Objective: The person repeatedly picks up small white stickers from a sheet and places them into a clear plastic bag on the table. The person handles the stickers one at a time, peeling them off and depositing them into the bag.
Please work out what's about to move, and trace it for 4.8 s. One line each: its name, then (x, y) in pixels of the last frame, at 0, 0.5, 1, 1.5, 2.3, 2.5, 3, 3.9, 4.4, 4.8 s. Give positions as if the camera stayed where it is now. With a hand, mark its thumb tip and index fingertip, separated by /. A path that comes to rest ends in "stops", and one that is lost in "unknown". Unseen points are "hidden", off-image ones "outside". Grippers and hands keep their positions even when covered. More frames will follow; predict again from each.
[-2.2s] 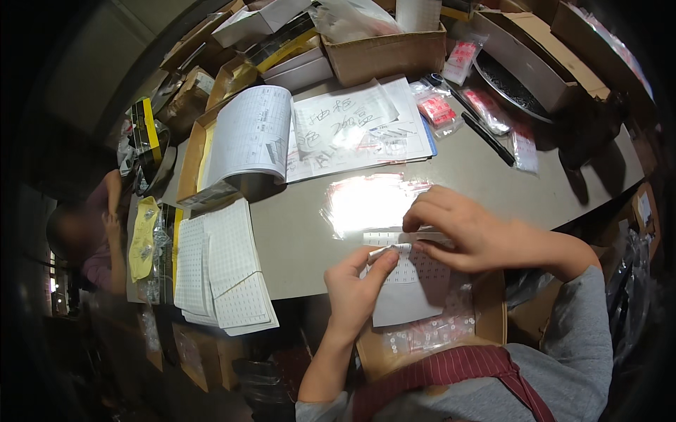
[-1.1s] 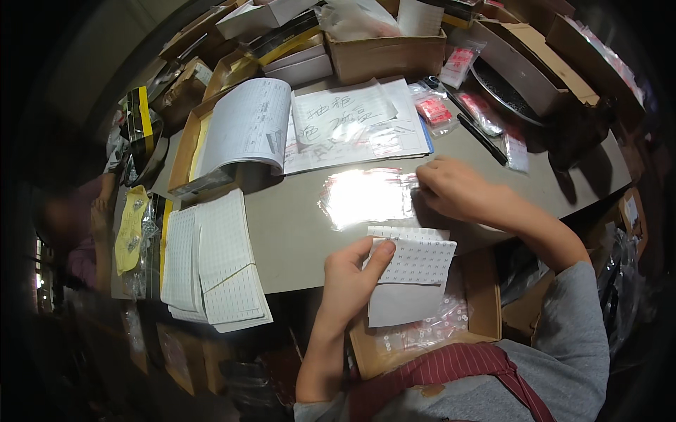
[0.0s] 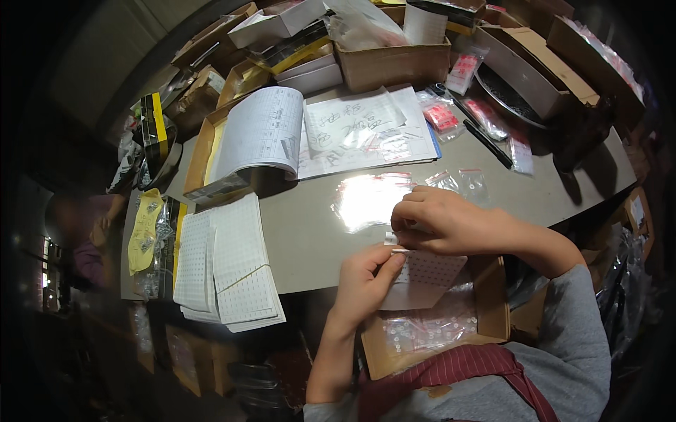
left hand: (400, 256)/(403, 258) (394, 249)/(396, 264) (387, 242)/(400, 254) (394, 242)/(398, 255) (389, 244)/(397, 245) (383, 243)/(388, 240) (398, 251)/(394, 248) (399, 245)/(394, 244) (395, 245)/(391, 242) (395, 246)/(389, 242)
right hand: (422, 241)/(402, 226) (424, 260)/(410, 241) (420, 235)/(413, 224) (437, 189)/(446, 177) (444, 179)/(448, 165) (439, 249)/(435, 232) (436, 259)/(424, 239) (432, 175)/(434, 160) (427, 176)/(429, 165) (451, 245)/(435, 230)

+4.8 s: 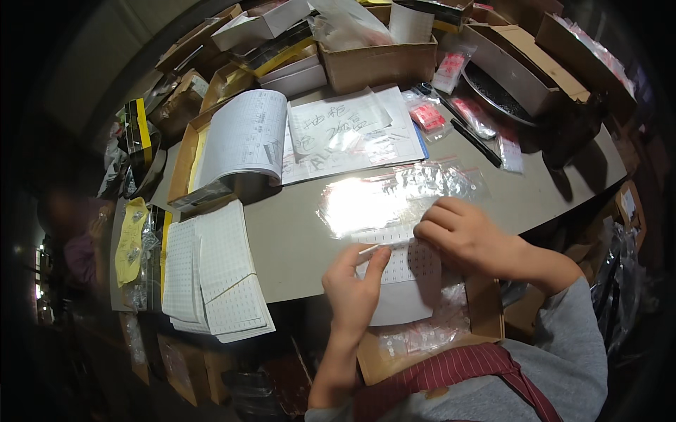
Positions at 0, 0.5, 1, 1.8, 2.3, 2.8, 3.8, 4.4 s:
white sticker sheet: (407, 272) (404, 271) (406, 268) (400, 268) (404, 264) (404, 265) (425, 288) (432, 299)
left hand: (384, 251)/(378, 246) (383, 248)/(377, 244) (384, 249)/(379, 248) (379, 250)/(373, 247) (379, 247)/(373, 245) (382, 249)/(377, 246) (413, 274)/(410, 271) (415, 285)/(412, 278)
right hand: (441, 247)/(425, 232) (405, 195)/(406, 192) (405, 187)/(408, 167) (433, 212)/(424, 195) (440, 239)/(438, 220) (381, 198)/(383, 186) (420, 264)/(416, 248) (481, 187)/(483, 182)

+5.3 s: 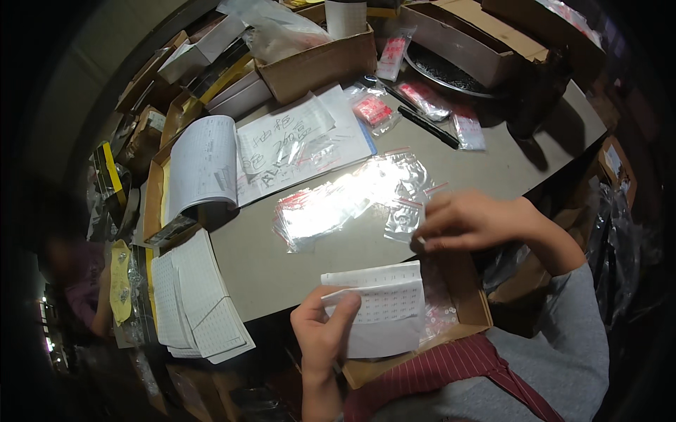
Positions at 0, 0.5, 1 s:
white sticker sheet: (380, 306) (400, 306) (404, 316)
bunch of small clear zip bags: (404, 219) (408, 217) (430, 239)
left hand: (356, 298)/(354, 292) (384, 304)/(381, 295) (387, 316)/(387, 308)
right hand: (435, 246)/(415, 233) (414, 224)/(408, 200) (464, 260)/(450, 234)

